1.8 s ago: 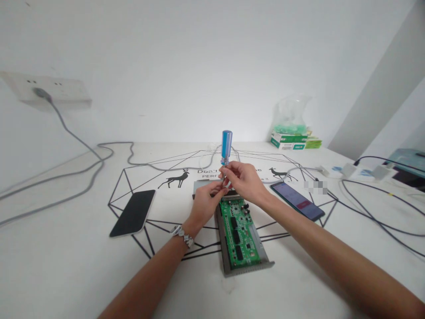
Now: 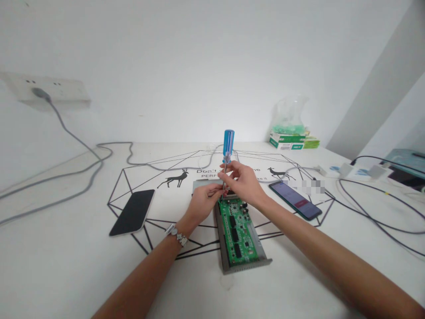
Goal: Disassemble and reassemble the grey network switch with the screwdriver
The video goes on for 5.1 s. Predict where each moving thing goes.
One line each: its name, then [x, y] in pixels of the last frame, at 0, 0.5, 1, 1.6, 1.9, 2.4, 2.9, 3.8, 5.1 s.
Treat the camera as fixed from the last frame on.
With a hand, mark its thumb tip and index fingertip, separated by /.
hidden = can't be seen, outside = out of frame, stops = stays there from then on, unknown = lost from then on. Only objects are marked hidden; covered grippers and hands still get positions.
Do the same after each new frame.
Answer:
blue-handled screwdriver: [227, 159] [223, 159] [225, 159] [229, 159] [228, 159] [224, 160] [226, 160] [227, 160] [255, 163]
left hand: [227, 191]/[230, 192] [227, 190]/[224, 191] [226, 191]/[228, 188] [227, 191]/[225, 191] [224, 192]/[228, 189] [226, 190]/[223, 190] [225, 191]/[226, 190] [227, 192]/[225, 193] [217, 208]/[216, 208]
right hand: [220, 175]/[221, 172] [220, 173]/[224, 174] [223, 172]/[222, 174] [219, 172]/[226, 178] [221, 171]/[220, 177] [221, 174]/[225, 177] [223, 175]/[220, 173] [221, 178]/[224, 178] [235, 182]/[236, 181]

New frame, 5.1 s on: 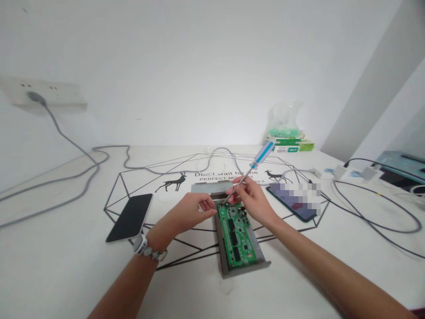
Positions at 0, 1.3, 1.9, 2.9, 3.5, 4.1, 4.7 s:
blue-handled screwdriver: [253, 167] [267, 192] [266, 193] [266, 192] [269, 188] [276, 181] [240, 154]
right hand: [233, 185]/[235, 184] [244, 197]/[253, 196] [244, 197]/[253, 195] [244, 196]/[251, 196] [251, 188]/[257, 190] [253, 184]/[258, 186] [228, 172]/[232, 168]

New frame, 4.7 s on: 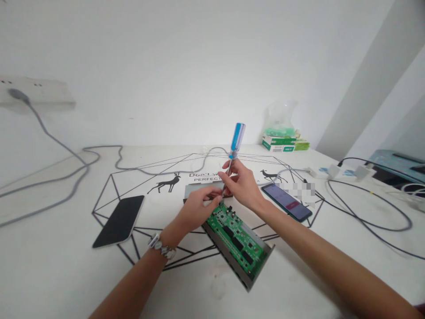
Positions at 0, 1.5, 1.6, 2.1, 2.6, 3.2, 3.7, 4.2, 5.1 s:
blue-handled screwdriver: [233, 155] [226, 167] [226, 167] [224, 167] [224, 166] [223, 165] [225, 165] stops
left hand: [221, 198]/[224, 196] [222, 200]/[225, 200] [221, 201]/[224, 201] [215, 206]/[214, 215] [217, 207]/[216, 213] [224, 196]/[228, 195] [224, 196]/[227, 194] [225, 196]/[226, 194] [227, 197]/[227, 198]
right hand: [221, 174]/[224, 169] [220, 172]/[229, 173] [220, 172]/[229, 173] [219, 172]/[227, 175] [219, 172]/[225, 175] [221, 171]/[220, 171] [219, 173]/[221, 172] [220, 179]/[221, 185] [219, 181]/[223, 185]

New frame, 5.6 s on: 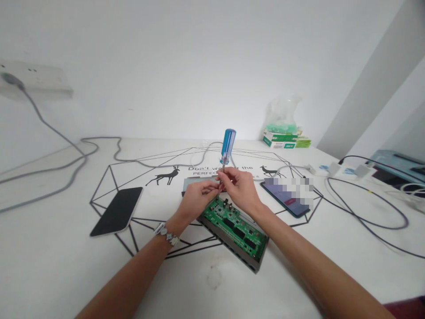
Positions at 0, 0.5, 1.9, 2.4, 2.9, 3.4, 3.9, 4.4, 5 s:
blue-handled screwdriver: [225, 159] [223, 159] [224, 158] [226, 158] [220, 157] [223, 157] [224, 158] [226, 158] [254, 181]
left hand: [222, 191]/[223, 190] [223, 190]/[220, 190] [223, 191]/[225, 191] [223, 191]/[224, 190] [221, 191]/[220, 191] [221, 191]/[224, 190] [222, 192]/[223, 192] [216, 195]/[214, 196] [211, 209]/[210, 210]
right hand: [219, 174]/[216, 179] [218, 174]/[219, 178] [219, 175]/[215, 171] [220, 175]/[216, 172] [218, 177]/[219, 176] [220, 179]/[218, 176] [220, 180]/[214, 176] [220, 181]/[220, 185] [230, 191]/[241, 187]

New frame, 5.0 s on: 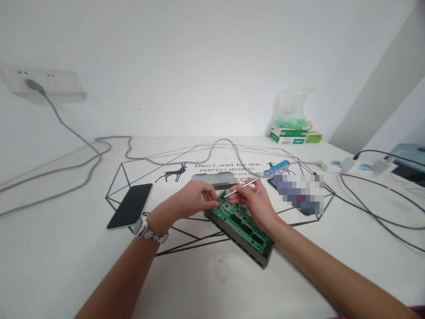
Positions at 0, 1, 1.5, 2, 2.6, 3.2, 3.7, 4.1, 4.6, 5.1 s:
blue-handled screwdriver: [262, 176] [263, 181] [263, 182] [264, 181] [266, 178] [277, 173] [287, 163] [273, 159] [251, 155] [237, 152]
grey network switch base with green circuit board: [240, 226] [240, 226] [240, 226] [240, 226] [244, 226] [233, 233] [228, 232] [225, 234] [229, 231] [230, 231]
left hand: [219, 204]/[217, 205] [220, 193]/[220, 194] [215, 188]/[214, 190] [199, 194]/[198, 198] [232, 238]/[224, 220] [251, 231]/[243, 238] [237, 195]/[237, 195] [235, 195]/[235, 200] [227, 190]/[230, 189] [225, 193]/[228, 197]
right hand: [237, 186]/[248, 182] [239, 185]/[250, 182] [243, 182]/[253, 181] [242, 184]/[252, 180] [245, 180]/[255, 178] [253, 174]/[264, 172] [256, 168]/[265, 167] [244, 174]/[250, 171] [233, 175]/[235, 168] [224, 165]/[224, 167]

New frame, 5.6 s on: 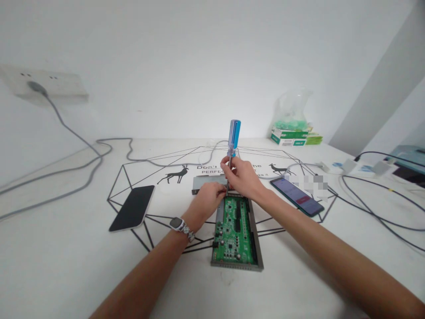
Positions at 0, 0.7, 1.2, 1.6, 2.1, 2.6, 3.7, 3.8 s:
grey network switch base with green circuit board: [236, 229] [236, 230] [236, 230] [237, 229] [236, 230] [245, 231] stops
left hand: [225, 193]/[228, 197] [229, 190]/[232, 191] [229, 190]/[231, 192] [230, 190]/[230, 193] [231, 190]/[231, 196] [226, 196]/[230, 196] [230, 188]/[234, 186] [230, 188]/[235, 186]
right hand: [223, 165]/[223, 168] [223, 167]/[224, 170] [223, 168]/[224, 170] [228, 160]/[236, 163] [229, 160]/[233, 163] [230, 160]/[231, 163] stops

